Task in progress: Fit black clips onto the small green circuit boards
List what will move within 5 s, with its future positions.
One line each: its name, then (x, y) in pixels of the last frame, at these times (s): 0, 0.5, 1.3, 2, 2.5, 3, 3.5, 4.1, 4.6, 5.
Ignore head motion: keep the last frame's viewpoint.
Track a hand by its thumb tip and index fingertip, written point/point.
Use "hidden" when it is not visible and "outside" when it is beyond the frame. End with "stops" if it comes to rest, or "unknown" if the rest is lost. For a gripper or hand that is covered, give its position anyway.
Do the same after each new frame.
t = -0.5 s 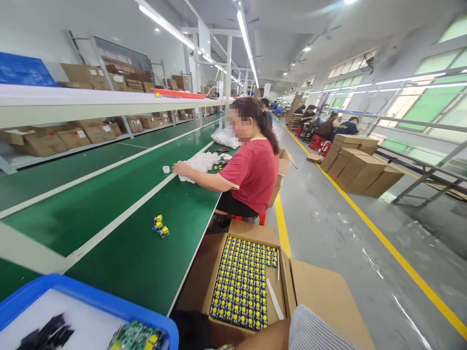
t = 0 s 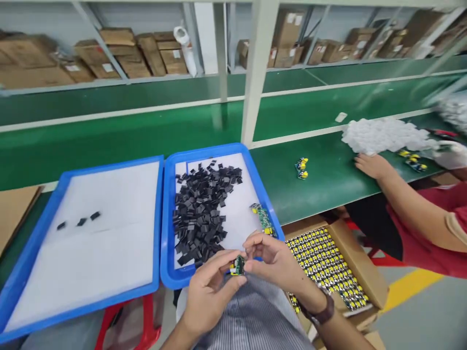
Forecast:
green circuit board with yellow transformer: (237, 265) (244, 287) (243, 263) (310, 171) (306, 176) stops
green circuit board with yellow transformer: hidden hidden hidden hidden hidden (240, 230) (227, 238) (208, 250) (211, 243) (218, 243)
black clip: hidden hidden hidden hidden hidden hidden hidden (225, 220) (217, 240) (221, 238)
left hand: (244, 276)/(243, 255) (251, 303)/(249, 271) (247, 272)/(251, 251) (228, 244)/(229, 229) (237, 236)/(242, 227) (239, 241)/(240, 223) (243, 242)/(249, 236) (213, 255)/(208, 238) (214, 251)/(208, 232) (220, 254)/(218, 234)
right hand: (245, 271)/(244, 249) (250, 302)/(241, 268) (251, 277)/(243, 248) (309, 164)/(310, 163) (272, 202)/(267, 196) (248, 224)/(239, 211) (258, 224)/(250, 217) (230, 217)/(226, 220) (223, 244)/(212, 240) (228, 241)/(218, 235)

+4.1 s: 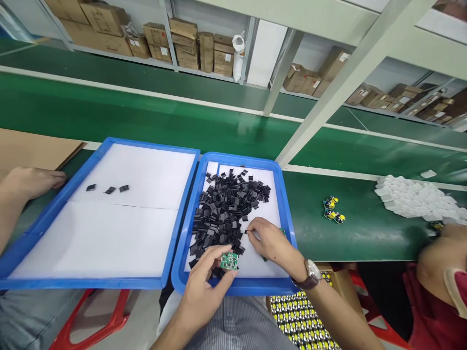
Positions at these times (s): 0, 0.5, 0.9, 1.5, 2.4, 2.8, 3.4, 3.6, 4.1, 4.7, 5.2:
green circuit board with yellow transformer: (229, 261) (236, 253) (251, 254) (256, 257) (252, 263) (254, 261) (255, 261) (254, 263) (252, 276) (242, 271) (235, 277)
black clip: (246, 232) (246, 255) (251, 255) hidden hidden hidden hidden hidden hidden (247, 268) (247, 271)
left hand: (232, 268)/(231, 247) (237, 265)/(236, 243) (244, 271)/(248, 249) (247, 273)/(252, 256) (243, 275)/(252, 258) (246, 274)/(250, 258) (245, 277)/(251, 260) (245, 278)/(251, 261) (247, 286)/(257, 269) (243, 281)/(247, 258) (243, 282)/(244, 254)
right hand: (251, 231)/(247, 233) (251, 262)/(244, 255) (256, 261)/(251, 252) (260, 266)/(257, 261) (254, 266)/(253, 268) (258, 265)/(256, 262) (257, 270)/(253, 263) (257, 270)/(254, 263) (257, 278)/(255, 279) (252, 282)/(249, 273) (245, 290)/(240, 275)

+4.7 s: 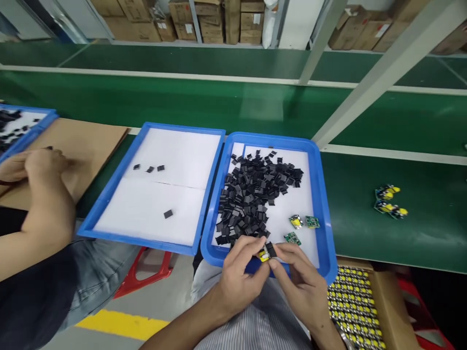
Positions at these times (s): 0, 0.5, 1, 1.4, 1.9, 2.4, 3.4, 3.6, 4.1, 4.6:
green circuit board with yellow transformer: (266, 253) (259, 256) (267, 259) (260, 254) (262, 249) (264, 255) (369, 211) (381, 203) (382, 197) (382, 197)
green circuit board with yellow transformer: (292, 238) (292, 238) (292, 238) (292, 238) (292, 238) (292, 238) (292, 238) (292, 238) (281, 240) (269, 243)
left hand: (266, 261)/(271, 240) (265, 262)/(268, 236) (265, 265)/(268, 247) (258, 260)/(262, 244) (266, 256)/(266, 236) (262, 260)/(267, 244) (276, 247)/(283, 233) (275, 246)/(284, 237) (287, 243)/(298, 232) (267, 250)/(274, 233)
right hand: (275, 263)/(272, 254) (267, 269)/(263, 255) (273, 267)/(274, 256) (268, 262)/(264, 255) (276, 254)/(270, 245) (271, 266)/(270, 254) (375, 210)/(370, 211) (371, 196)/(392, 192) (305, 209)/(293, 205) (274, 208)/(272, 210)

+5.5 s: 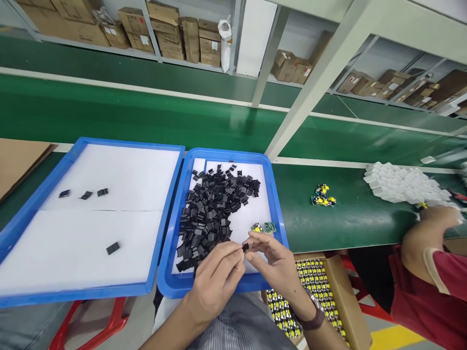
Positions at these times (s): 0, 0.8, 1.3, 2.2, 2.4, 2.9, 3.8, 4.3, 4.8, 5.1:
green circuit board with yellow transformer: hidden (243, 244) (242, 257) (235, 265) (236, 267) (238, 265) (242, 270) (239, 267) (240, 279) (230, 268)
black clip: (245, 247) (264, 257) (251, 259) (242, 269) hidden hidden hidden hidden hidden hidden
left hand: (238, 260)/(247, 257) (240, 254)/(245, 235) (241, 267)/(241, 245) (236, 277)/(240, 254) (237, 279)/(243, 257) (240, 278)/(243, 253) (242, 282)/(245, 262) (241, 279)/(245, 257) (242, 284)/(249, 267) (235, 275)/(237, 259)
right hand: (247, 257)/(248, 241) (265, 258)/(265, 250) (254, 260)/(254, 253) (246, 270)/(242, 268) (247, 272)/(244, 274) (248, 265)/(247, 266) (250, 272)/(249, 277) (247, 268)/(246, 262) (248, 273)/(248, 275) (243, 274)/(239, 262)

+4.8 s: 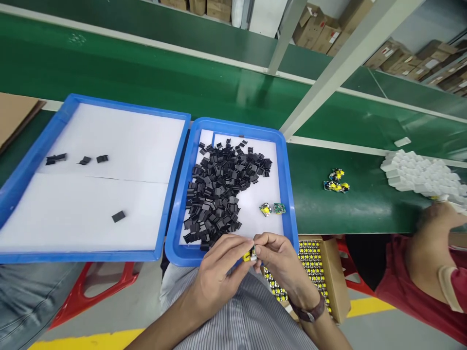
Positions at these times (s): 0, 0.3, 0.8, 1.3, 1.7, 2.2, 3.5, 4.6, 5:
green circuit board with yellow transformer: (250, 255) (239, 244) (251, 243) (283, 231) (286, 211) (335, 181) (336, 191) stops
green circuit board with yellow transformer: (266, 209) (266, 209) (266, 209) (266, 209) (266, 209) hidden (233, 227) (244, 226) (242, 230)
black clip: hidden hidden (253, 241) (281, 227) hidden hidden hidden hidden hidden
left hand: (248, 259)/(259, 244) (241, 250)/(245, 235) (246, 246)/(256, 235) (274, 234)/(286, 227) (269, 226)/(277, 202) (249, 216)/(259, 215) (233, 234)/(237, 215) (245, 237)/(249, 218) (244, 241)/(249, 222)
right hand: (256, 250)/(255, 251) (250, 250)/(247, 239) (250, 254)/(255, 243) (278, 240)/(287, 232) (293, 215)/(290, 213) (322, 181)/(330, 177) (252, 231)/(247, 230) (258, 236)/(256, 230) (255, 239)/(251, 236)

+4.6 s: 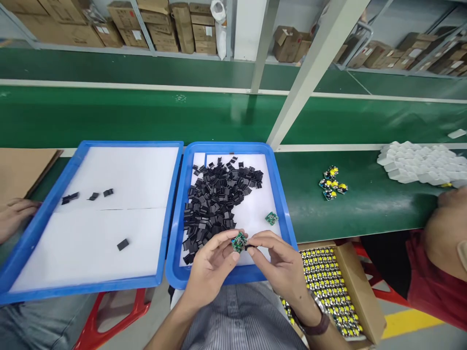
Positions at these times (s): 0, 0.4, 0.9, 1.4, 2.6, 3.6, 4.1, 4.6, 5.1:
green circuit board with yellow transformer: (239, 242) (237, 246) (238, 249) (239, 253) (242, 259) (245, 261) (239, 264) (250, 254) (315, 202)
black clip: (249, 247) hidden hidden hidden (246, 258) (251, 256) (241, 259) (252, 251) hidden
left hand: (238, 253)/(240, 233) (238, 258)/(241, 238) (238, 260)/(240, 241) (240, 265)/(244, 244) (244, 268)/(246, 248) (243, 268)/(246, 248) (240, 268)/(243, 250) (250, 261)/(255, 242) (255, 251)/(256, 232)
right hand: (251, 251)/(247, 245) (249, 254)/(242, 252) (246, 252)/(243, 250) (249, 255)/(243, 255) (251, 259)/(246, 258) (253, 270)/(251, 256) (247, 273)/(238, 263) (253, 262)/(256, 253) (309, 195)/(331, 180)

